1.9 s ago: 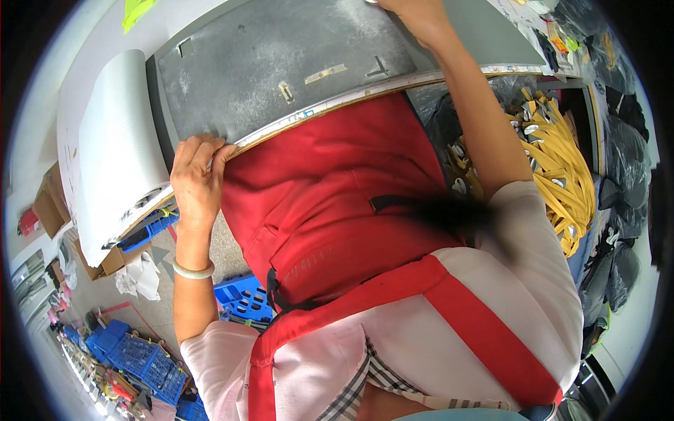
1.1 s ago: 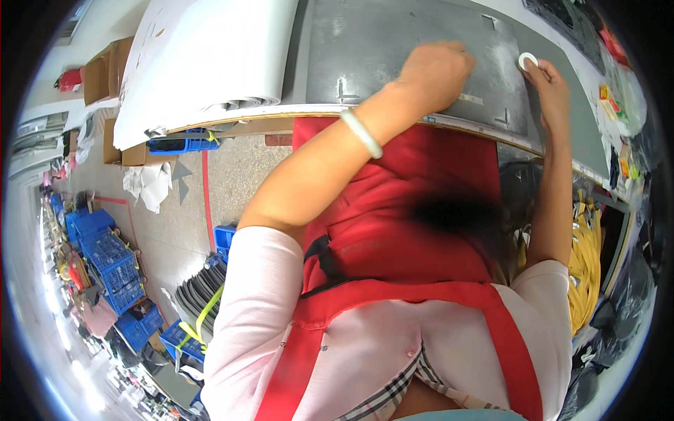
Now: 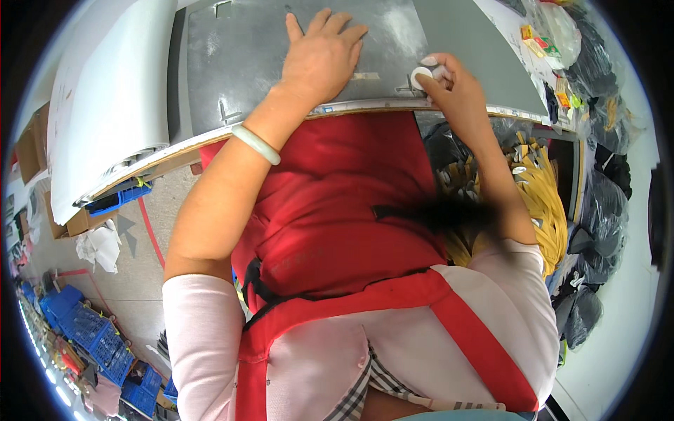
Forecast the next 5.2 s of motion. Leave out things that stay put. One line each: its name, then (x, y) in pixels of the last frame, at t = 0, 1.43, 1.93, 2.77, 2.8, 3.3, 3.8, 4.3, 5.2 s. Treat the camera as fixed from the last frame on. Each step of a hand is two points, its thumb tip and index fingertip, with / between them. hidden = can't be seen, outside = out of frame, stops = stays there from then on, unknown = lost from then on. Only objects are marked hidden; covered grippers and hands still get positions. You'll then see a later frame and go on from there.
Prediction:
gray slotted marking template: (300, 51) (300, 51) (300, 51) (300, 51) (300, 51) (300, 51) (300, 51) (300, 51) (318, 28)
round white tailor's chalk: (421, 78) outside outside (235, 7) (236, 7) (238, 99) (234, 107) (408, 3) outside
left hand: (356, 42)/(361, 26) (359, 48)/(361, 30) (366, 50)/(364, 24) (372, 54)/(372, 22) (372, 53)/(372, 21) (378, 49)/(374, 30) (376, 50)/(373, 31) (378, 43)/(375, 29) (378, 83)/(387, 64)
right hand: (420, 76)/(422, 72) outside outside (232, 3)/(236, 0) (233, 7)/(237, 3) (227, 95)/(236, 89) (231, 110)/(240, 99) (403, 4)/(409, 3) outside

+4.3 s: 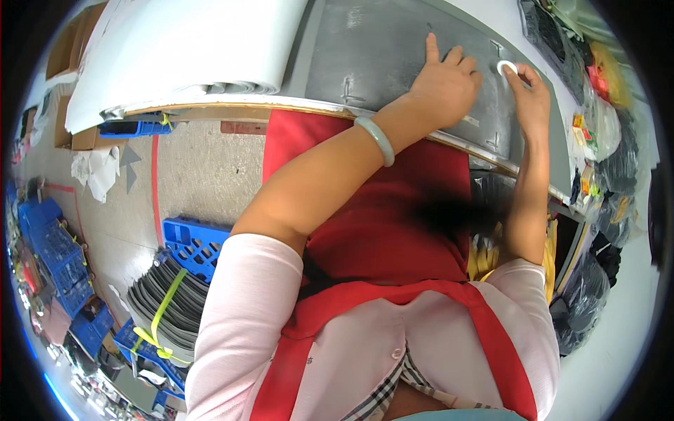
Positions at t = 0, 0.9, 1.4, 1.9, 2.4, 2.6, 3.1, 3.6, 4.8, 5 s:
gray slotted marking template: (416, 61) (434, 55) (450, 54) (447, 58) (443, 58) (448, 60) (484, 64) (470, 41) (427, 64) (430, 70)
round white tailor's chalk: (507, 68) (516, 63) hidden hidden hidden hidden (560, 106) (542, 111) (513, 81) (517, 88)
gray fabric sheet with white backing: (554, 132) (554, 132) (460, 120) (459, 122) (462, 123) (464, 123) (577, 142) outside (249, 4) (249, 4)
left hand: (472, 91)/(472, 76) (475, 131)/(489, 119) (403, 117)/(408, 102) (412, 120)/(413, 104) (407, 115)/(410, 107) (420, 115)/(429, 106) (506, 113)/(519, 101) unknown
right hand: (504, 68)/(506, 67) (522, 70)/(511, 59) (530, 64)/(516, 50) (526, 66)/(513, 56) (524, 66)/(511, 57) (527, 68)/(516, 58) (564, 109)/(556, 92) (542, 112)/(521, 94) (512, 83)/(509, 85) (518, 88)/(515, 93)

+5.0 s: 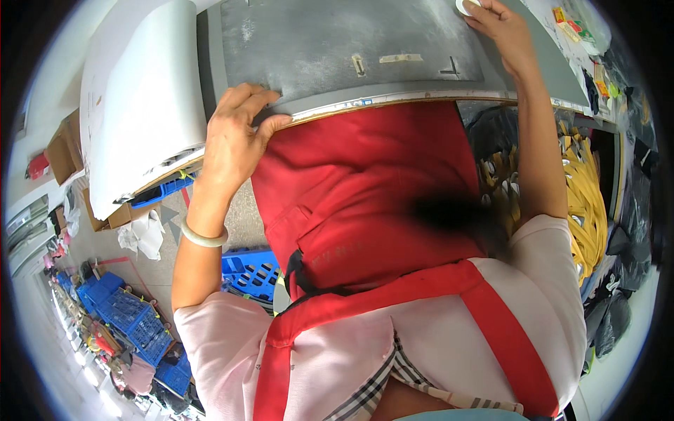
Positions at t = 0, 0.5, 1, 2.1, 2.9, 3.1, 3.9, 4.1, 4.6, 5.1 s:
gray slotted marking template: (345, 38) (342, 47) (335, 48) (342, 41) stops
round white tailor's chalk: (467, 5) (466, 11) (460, 15) (462, 15) (456, 69) (447, 76) (452, 12) outside outside outside
left hand: (285, 118)/(273, 97) (284, 119)/(271, 108) (280, 120)/(267, 113) (297, 105)/(285, 98) (388, 31)/(389, 13) (389, 31)/(390, 11) (390, 33)/(389, 12) (389, 37)/(390, 16) (389, 37)/(387, 17) (396, 37)/(391, 17)
right hand: (467, 5)/(468, 11) (468, 10)/(468, 14) (463, 11)/(463, 16) (459, 15)/(457, 17) (458, 71)/(458, 67) (450, 75)/(447, 70) (450, 11)/(448, 6) outside outside outside

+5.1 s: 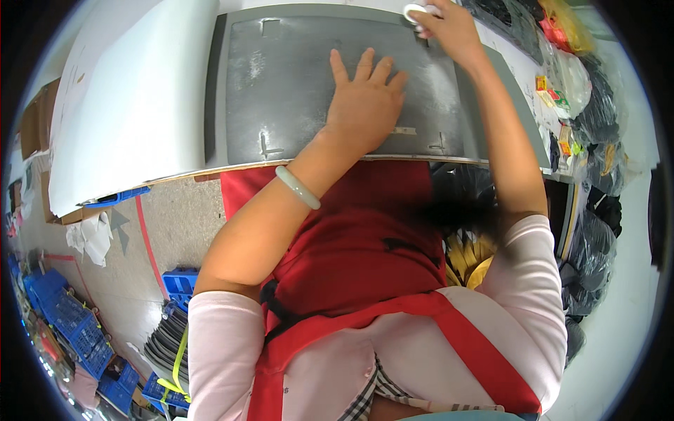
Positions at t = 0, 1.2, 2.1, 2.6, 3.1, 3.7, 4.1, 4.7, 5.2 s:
gray slotted marking template: (339, 86) (339, 86) (339, 86) (339, 86) (339, 86) (369, 42) (363, 62) (360, 64) (359, 66)
round white tailor's chalk: (415, 14) (278, 28) (283, 130) (308, 100) (467, 59) hidden hidden hidden hidden
gray fabric sheet with white backing: (511, 105) (511, 105) (511, 105) (511, 105) (511, 105) (511, 105) (377, 125) stops
left hand: (398, 95)/(398, 74) (407, 97)/(406, 65) (406, 89)/(403, 70) (391, 91)/(393, 75) (399, 92)/(399, 72) (360, 151)/(368, 130) (341, 146)/(344, 133) (345, 149)/(345, 130) (344, 151)/(345, 132)
right hand: (413, 10)/(412, 14) (279, 22)/(284, 22) (294, 125)/(300, 111) (314, 106)/(310, 95) (465, 57)/(464, 58) (497, 54)/(470, 33) (462, 47)/(445, 40) stops

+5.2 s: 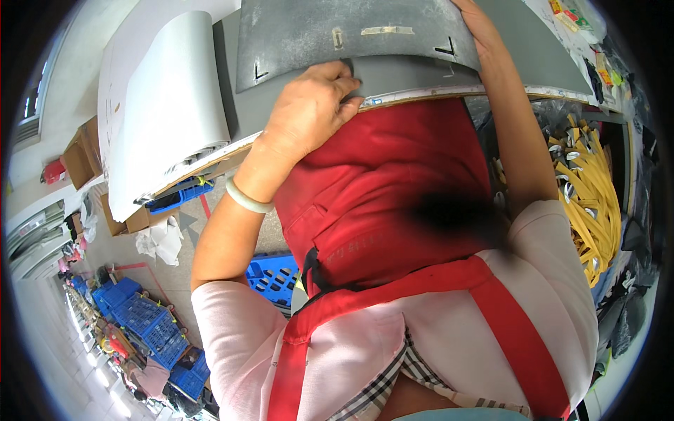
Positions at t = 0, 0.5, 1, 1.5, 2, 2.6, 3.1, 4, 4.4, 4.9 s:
gray slotted marking template: (354, 24) (354, 23) (350, 25) (375, 7) outside outside (401, 9) (401, 23) (394, 23) (352, 43)
round white tailor's chalk: hidden hidden hidden hidden hidden outside outside (502, 0) outside (438, 1)
gray fabric sheet with white backing: (392, 76) (394, 71) (389, 72) (430, 64) (361, 53) (191, 98) (167, 99) stops
gray fabric sheet with white backing: hidden hidden hidden hidden (440, 65) (440, 65) (440, 65) (396, 72) (392, 75) (542, 58)
left hand: (357, 101)/(353, 84) (351, 96)/(355, 81) (351, 99)/(348, 85) (398, 79)/(410, 66) outside (126, 203)/(125, 216) (347, 108)/(348, 92) (361, 85)/(354, 76) (351, 82)/(353, 77) (322, 116)/(312, 95)

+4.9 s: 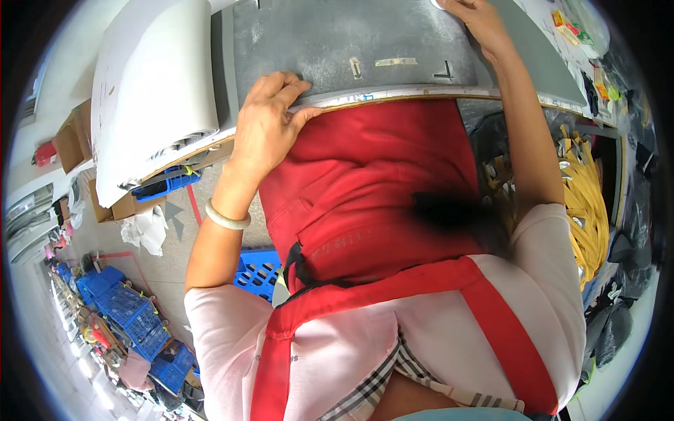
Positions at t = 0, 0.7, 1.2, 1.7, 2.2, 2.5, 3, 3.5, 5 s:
round white tailor's chalk: (439, 3) (449, 11) hidden hidden hidden hidden (455, 17) (451, 14) (455, 64)
left hand: (313, 108)/(305, 87) (303, 106)/(295, 89) (303, 107)/(297, 95) (299, 108)/(295, 98) unknown
right hand: (439, 2)/(444, 10) (450, 8)/(456, 15) (453, 8)/(456, 14) (449, 5)/(452, 12) (448, 2)/(450, 11) (447, 7)/(451, 16) (455, 10)/(455, 17) (453, 20)/(459, 26) (451, 64)/(457, 58)

